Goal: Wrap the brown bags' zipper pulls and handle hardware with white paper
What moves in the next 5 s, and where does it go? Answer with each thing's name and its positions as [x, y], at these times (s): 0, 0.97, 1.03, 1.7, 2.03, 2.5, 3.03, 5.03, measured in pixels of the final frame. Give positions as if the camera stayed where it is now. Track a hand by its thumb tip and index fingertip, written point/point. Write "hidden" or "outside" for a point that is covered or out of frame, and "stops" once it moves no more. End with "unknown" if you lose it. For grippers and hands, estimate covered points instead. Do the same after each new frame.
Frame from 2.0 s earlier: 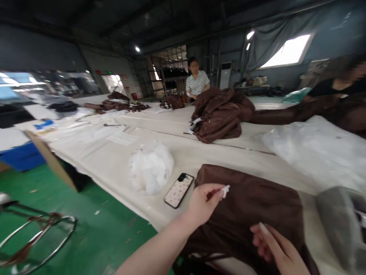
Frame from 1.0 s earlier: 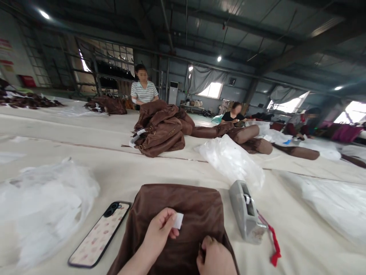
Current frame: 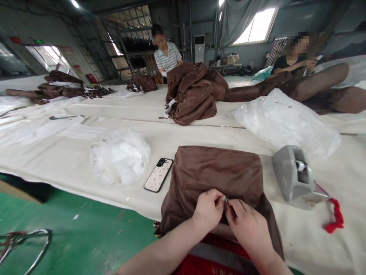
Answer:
brown shoulder bag: [218, 187] [223, 182] [224, 182] [226, 176] [230, 170] [218, 182] [220, 183] [220, 186]
small white paper piece: [225, 199] [225, 202] [226, 202] [221, 193] [225, 194] [221, 197] stops
right hand: [229, 206]/[229, 210] [231, 201]/[228, 204] [230, 200]/[228, 203] [228, 189]/[223, 197] [223, 195]/[225, 207] [222, 197]/[222, 207] [222, 196]/[225, 210] [315, 216]/[310, 216]

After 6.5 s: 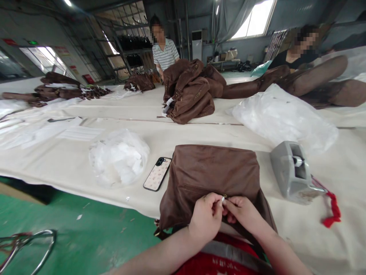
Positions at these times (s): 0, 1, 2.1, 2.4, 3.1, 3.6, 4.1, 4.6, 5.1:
brown shoulder bag: [214, 183] [217, 183] [215, 179] [215, 180] [207, 172] [212, 179] [215, 179] stops
small white paper piece: [223, 200] [223, 200] [231, 194] [227, 199] hidden hidden [234, 192] hidden hidden
left hand: [220, 203]/[224, 205] [222, 204]/[226, 199] [226, 187]/[229, 190] [229, 193]/[226, 190] [225, 188]/[226, 190] [229, 188]/[228, 187] [232, 184]/[229, 184] [233, 191]/[231, 193] [231, 191]/[230, 188]
right hand: [221, 201]/[223, 213] [226, 199]/[228, 209] [227, 194]/[223, 199] [230, 200]/[230, 199] [238, 200]/[232, 198] [238, 198]/[233, 200] [237, 194]/[237, 197] stops

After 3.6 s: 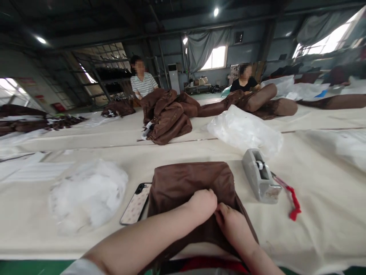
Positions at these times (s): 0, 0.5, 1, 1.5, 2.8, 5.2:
brown shoulder bag: [193, 197] [196, 197] [196, 198] [197, 197] [190, 196] [203, 174]
left hand: [210, 203]/[209, 202] [211, 198]/[210, 199] [214, 205]/[213, 207] [212, 206]/[211, 202] [190, 208]/[192, 181] [173, 179]/[176, 180]
right hand: [219, 212]/[216, 214] [218, 207]/[219, 211] [220, 207]/[220, 210] [219, 209]/[219, 211] [212, 211]/[213, 211] [211, 211]/[208, 213]

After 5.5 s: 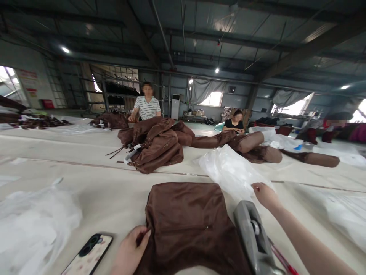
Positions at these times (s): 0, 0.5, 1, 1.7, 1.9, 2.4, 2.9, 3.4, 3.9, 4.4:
brown shoulder bag: [188, 225] [187, 224] [187, 229] [191, 230] [186, 229] [185, 229] [187, 227] [188, 226] [191, 235] [191, 235]
long white paper strip: hidden hidden hidden hidden hidden hidden hidden [250, 242] outside outside
left hand: [148, 231]/[149, 235] [150, 229]/[149, 237] [149, 230]/[149, 238] [149, 231]/[148, 239] [150, 232]/[149, 236] [151, 231]/[149, 238] [151, 227]/[147, 240] [151, 232]/[150, 228] outside outside
right hand: [253, 185]/[251, 187] [252, 184]/[251, 186] [271, 197]/[265, 194] [222, 221]/[221, 220] [271, 219]/[270, 218] [264, 204]/[268, 212] unknown

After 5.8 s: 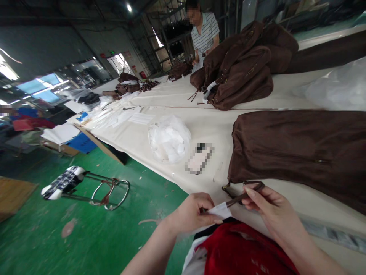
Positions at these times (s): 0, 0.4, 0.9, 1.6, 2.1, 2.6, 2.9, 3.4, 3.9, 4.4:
brown shoulder bag: [303, 157] [301, 156] [302, 156] [306, 154] [314, 154] [315, 157] [312, 154] [320, 153] [319, 151] [317, 152]
long white paper strip: [218, 211] [221, 209] [216, 217] [234, 200] [241, 207] [203, 197] [196, 196] [197, 189] [225, 207] [218, 207]
left hand: [223, 223]/[217, 222] [222, 209]/[218, 220] [222, 204]/[208, 216] [232, 198]/[226, 214] [238, 206]/[234, 215] [220, 183]/[217, 192] [220, 179]/[219, 186] [229, 177]/[228, 183] [232, 179]/[224, 194] [236, 171]/[228, 182]
right hand: [246, 191]/[243, 190] [235, 198]/[231, 201] [237, 192]/[246, 215] [248, 185]/[245, 192] [240, 187]/[246, 197] [235, 173]/[240, 179] [237, 173]/[240, 178] [242, 175]/[242, 180] [240, 175]/[240, 181] [240, 176]/[239, 181]

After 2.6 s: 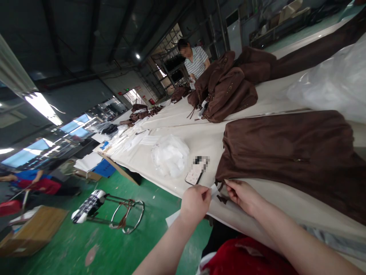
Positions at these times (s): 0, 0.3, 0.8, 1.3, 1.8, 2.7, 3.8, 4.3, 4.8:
brown shoulder bag: [289, 157] [284, 154] [287, 153] [287, 151] [287, 152] [284, 154] [283, 154] [274, 155] [269, 154]
long white paper strip: [194, 205] [188, 205] [187, 198] [214, 213] [208, 213] [218, 190] [202, 216] [205, 215] [204, 212]
left hand: [208, 191]/[208, 200] [208, 187]/[209, 194] [215, 184]/[216, 190] [219, 186]/[214, 201] [222, 178]/[219, 189] [221, 187]/[221, 187] [222, 186]/[222, 197] stops
right hand: [223, 181]/[228, 185] [223, 180]/[227, 184] [224, 181]/[228, 186] [224, 181]/[227, 187] [225, 183]/[227, 188] [223, 185]/[225, 193] [222, 183]/[225, 194] [236, 187]/[236, 185] outside

